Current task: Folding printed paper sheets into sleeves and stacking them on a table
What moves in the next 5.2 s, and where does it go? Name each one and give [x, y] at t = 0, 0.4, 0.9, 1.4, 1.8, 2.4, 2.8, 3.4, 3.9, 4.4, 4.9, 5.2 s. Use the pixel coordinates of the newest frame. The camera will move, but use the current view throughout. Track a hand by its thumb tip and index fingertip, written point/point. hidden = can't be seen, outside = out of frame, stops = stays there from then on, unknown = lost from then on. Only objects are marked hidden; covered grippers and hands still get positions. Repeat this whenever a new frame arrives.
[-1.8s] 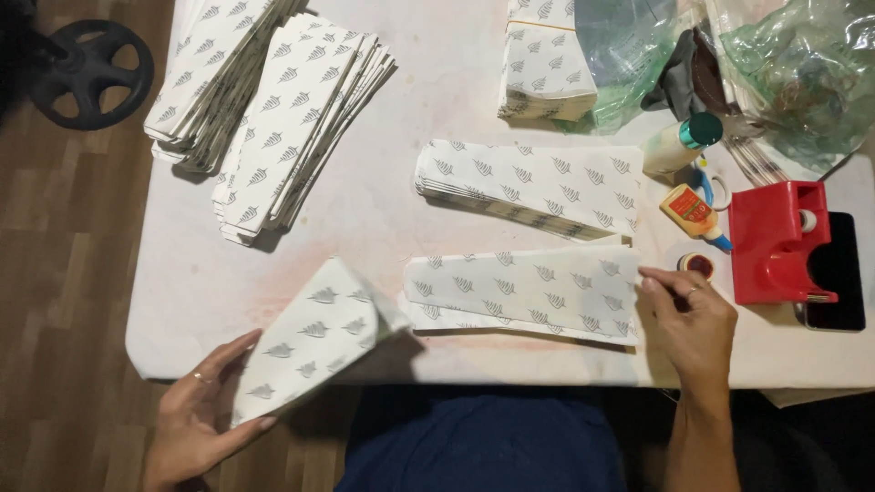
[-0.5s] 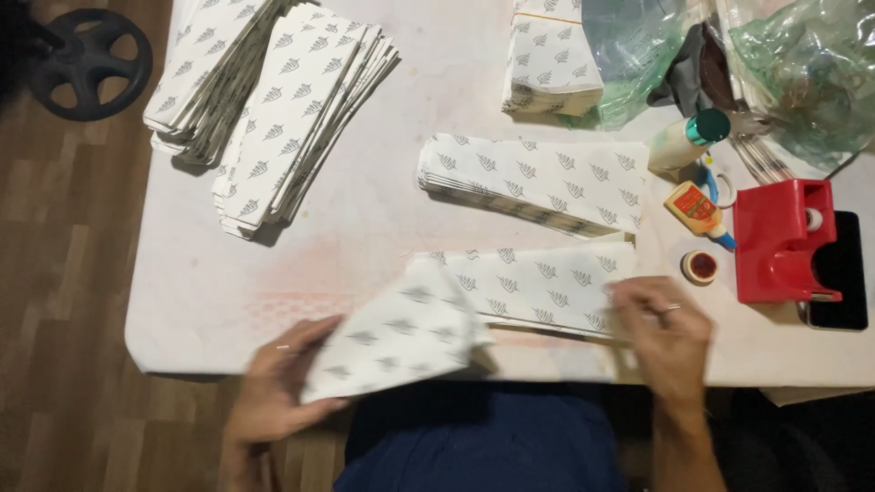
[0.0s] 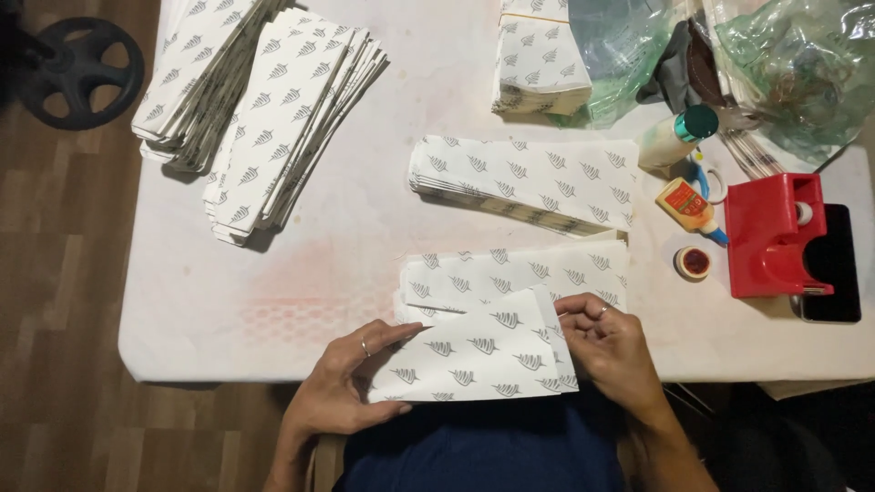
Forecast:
bunch of folded leaf-print sheets: [472, 355] [279, 344] [471, 350] [375, 347] [368, 340] [423, 358] [266, 327] [524, 279] hidden hidden hidden hidden
bunch of folded leaf-print sheets: hidden hidden hidden hidden hidden hidden hidden hidden hidden [283, 94] [288, 111] [456, 243]
stack of leaf-print paper sleeves: [520, 273] [520, 273] [520, 273] [520, 273] [520, 273] [520, 273] [520, 273] [522, 285] [494, 298] [530, 273] stops
leaf-print paper sleeve: [554, 342] [525, 288] [519, 262] hidden hidden hidden hidden hidden hidden hidden hidden hidden
leaf-print paper sleeve: hidden hidden hidden [556, 302] [521, 275] hidden hidden hidden hidden hidden hidden hidden
leaf-print paper sleeve: hidden hidden hidden hidden hidden [558, 322] [522, 284] hidden hidden hidden hidden hidden
left hand: [415, 404]/[418, 326] [249, 418]/[223, 343] [413, 395]/[416, 320] [327, 403]/[324, 329] [325, 404]/[312, 328] [375, 393]/[378, 325] [236, 405]/[208, 336] [502, 336]/[500, 247] [461, 325]/[492, 240] [317, 150]/[272, 109] [300, 164]/[247, 104] [399, 306]/[394, 216]
right hand: [558, 327]/[553, 313] [623, 297]/[623, 283] [540, 329]/[538, 320] [621, 304]/[620, 278] [611, 287]/[610, 281] [595, 312]/[599, 292] [638, 280]/[637, 272] [661, 271]/[667, 255] [540, 332]/[505, 254] [505, 314]/[493, 267] [518, 319]/[509, 253] [582, 243]/[578, 207]

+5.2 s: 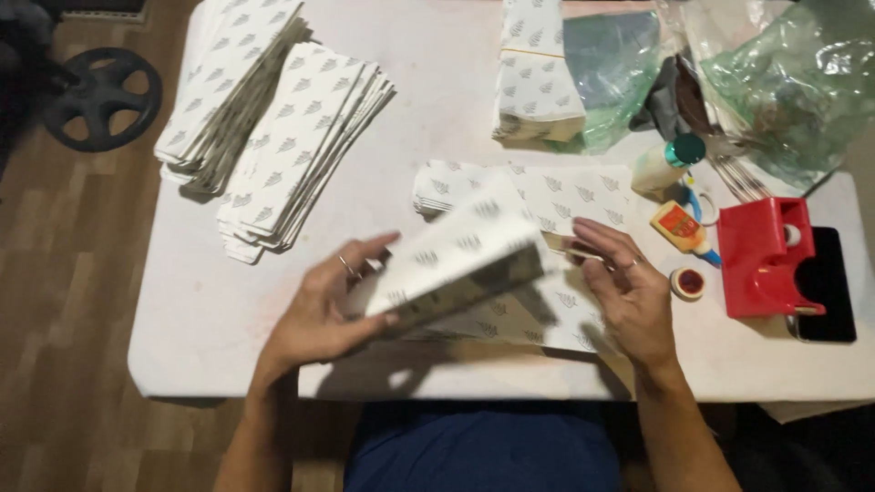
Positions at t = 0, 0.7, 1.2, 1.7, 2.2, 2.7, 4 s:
bunch of folded leaf-print sheets: [458, 262] [443, 334] [375, 339] [482, 363] [390, 363] [289, 354] [286, 350]
leaf-print paper sleeve: hidden [561, 313] [524, 290] [524, 290] hidden hidden hidden
left hand: [402, 324]/[399, 237] [387, 391]/[388, 303] [316, 410]/[304, 330] [425, 416]/[426, 322] [321, 439]/[313, 344] [245, 428]/[219, 345] [251, 434]/[218, 351]
right hand: [579, 264]/[574, 229] [594, 306]/[596, 295] [626, 288]/[624, 279] [571, 341]/[566, 322] [561, 333]/[555, 311] [614, 327]/[616, 302] [635, 308]/[639, 292]

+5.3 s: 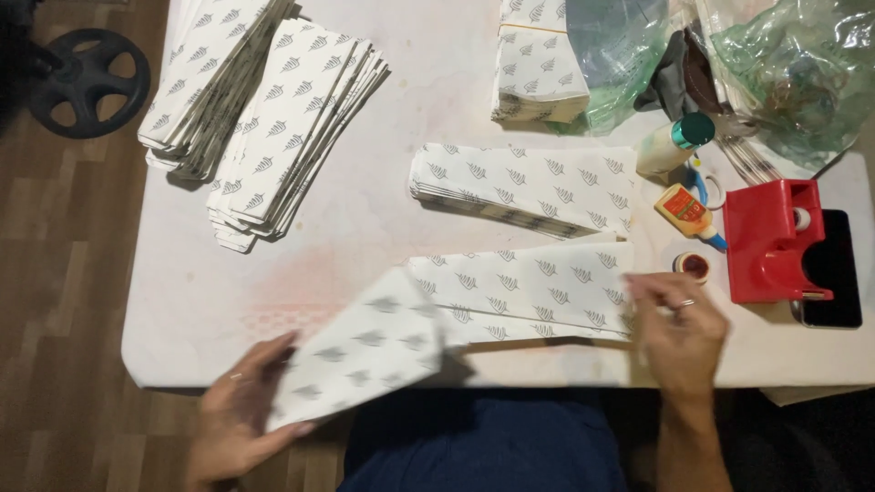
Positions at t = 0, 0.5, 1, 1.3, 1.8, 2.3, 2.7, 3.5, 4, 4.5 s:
bunch of folded leaf-print sheets: [358, 353] [482, 365] [297, 357] [465, 362] [410, 360] [385, 350] [526, 302] hidden hidden hidden
bunch of folded leaf-print sheets: hidden hidden hidden hidden hidden hidden hidden [281, 120] [286, 108] [374, 184]
stack of leaf-print paper sleeves: [522, 294] [522, 294] [522, 294] [522, 294] [522, 294] [522, 294] [522, 294] [489, 306] [517, 291] [517, 291]
leaf-print paper sleeve: hidden hidden hidden hidden [572, 332] [524, 287] hidden hidden hidden hidden
left hand: [313, 422]/[291, 338] [418, 420]/[418, 331] [259, 447]/[226, 358] [405, 417]/[406, 331] [357, 418]/[351, 336] [324, 421]/[317, 328] [478, 344]/[487, 264] [498, 343]/[498, 247] [320, 149]/[260, 112] [353, 245]/[321, 156]
right hand: [634, 287]/[631, 276] [564, 334]/[558, 316] [650, 276]/[653, 263] [535, 349]/[535, 328] [613, 317]/[621, 289] [605, 304]/[593, 289] [622, 303]/[610, 299] [518, 354]/[510, 259] [505, 345]/[500, 278] [590, 286]/[580, 247]

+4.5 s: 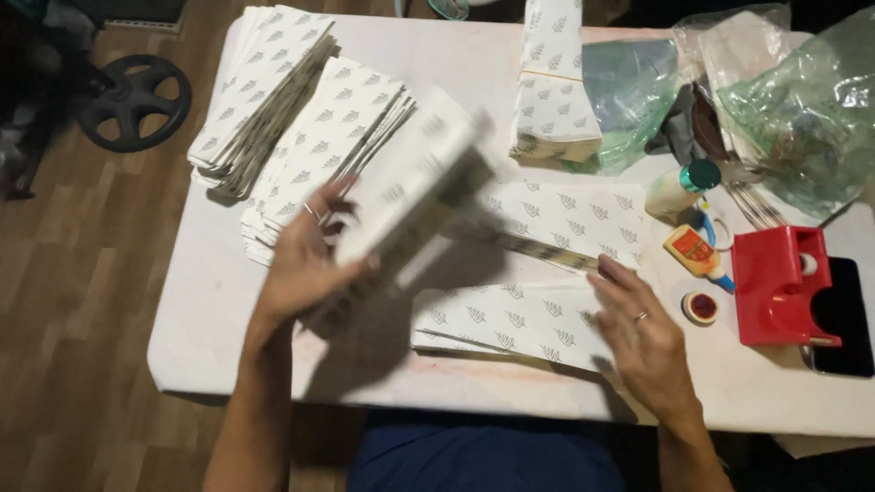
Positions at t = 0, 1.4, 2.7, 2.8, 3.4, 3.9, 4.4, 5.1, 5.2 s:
bunch of folded leaf-print sheets: [403, 205] [451, 361] [487, 372] [489, 372] [327, 361] [489, 379] [314, 360] [489, 375] [486, 376]
leaf-print paper sleeve: hidden hidden hidden [568, 369] [536, 302] [536, 302] hidden hidden hidden
left hand: [377, 260]/[355, 177] [386, 418]/[389, 327] [424, 422]/[427, 327] [426, 425]/[429, 326] [283, 437]/[262, 346] [426, 428]/[431, 336] [280, 432]/[259, 341] [427, 429]/[430, 339] [421, 427]/[428, 339]
right hand: [599, 313]/[590, 275] [599, 343]/[591, 334] [565, 364]/[561, 352] [569, 361]/[565, 350] [660, 319]/[661, 299] [568, 366]/[563, 354] [652, 329]/[651, 315] [569, 364]/[563, 351] [577, 360]/[570, 351]

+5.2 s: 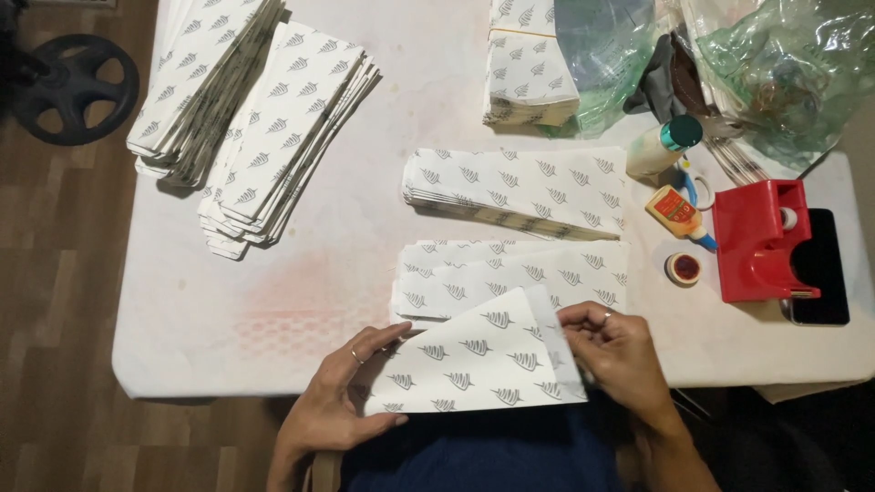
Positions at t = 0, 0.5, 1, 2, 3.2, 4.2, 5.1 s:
bunch of folded leaf-print sheets: [468, 361] [340, 352] [474, 367] [468, 360] [465, 368] [316, 356] [518, 290]
stack of leaf-print paper sleeves: [513, 273] [513, 273] [513, 273] [513, 273] [513, 273] [513, 273] [524, 294]
leaf-print paper sleeve: [558, 347] [517, 281] [517, 281] hidden hidden hidden hidden
left hand: [406, 415]/[407, 325] [294, 429]/[266, 342] [410, 417]/[411, 328] [405, 410]/[404, 326] [404, 419]/[405, 335] [262, 449]/[223, 351] [495, 370]/[514, 245]
right hand: [561, 332]/[554, 323] [649, 283]/[659, 260] [554, 338]/[547, 324] [541, 336]/[537, 326] [533, 342]/[533, 336] [649, 274]/[643, 262] [560, 343]/[585, 253]

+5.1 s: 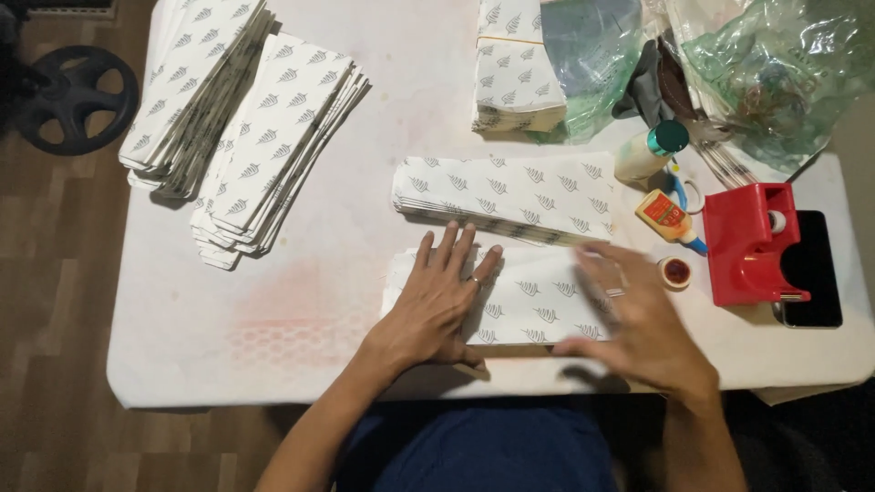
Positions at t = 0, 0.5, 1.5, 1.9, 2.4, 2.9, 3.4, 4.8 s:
bunch of folded leaf-print sheets: hidden hidden [262, 127] [274, 123] [260, 130] [451, 265] [477, 325] [464, 363]
stack of leaf-print paper sleeves: [506, 298] [503, 299] [485, 311] [464, 319] [487, 313] stops
left hand: [484, 373]/[501, 249] [452, 335]/[481, 252] [397, 228]/[382, 203] [310, 156]/[238, 121] [251, 173]/[206, 119] [397, 333]/[393, 243] [411, 396]/[418, 300] [406, 429]/[406, 338]
right hand: [546, 346]/[570, 257] [547, 345]/[500, 258] [564, 317]/[568, 262] [613, 323]/[587, 257] [650, 291]/[607, 246] [579, 261]/[572, 236] [566, 310]/[560, 285] [553, 332]/[546, 316]

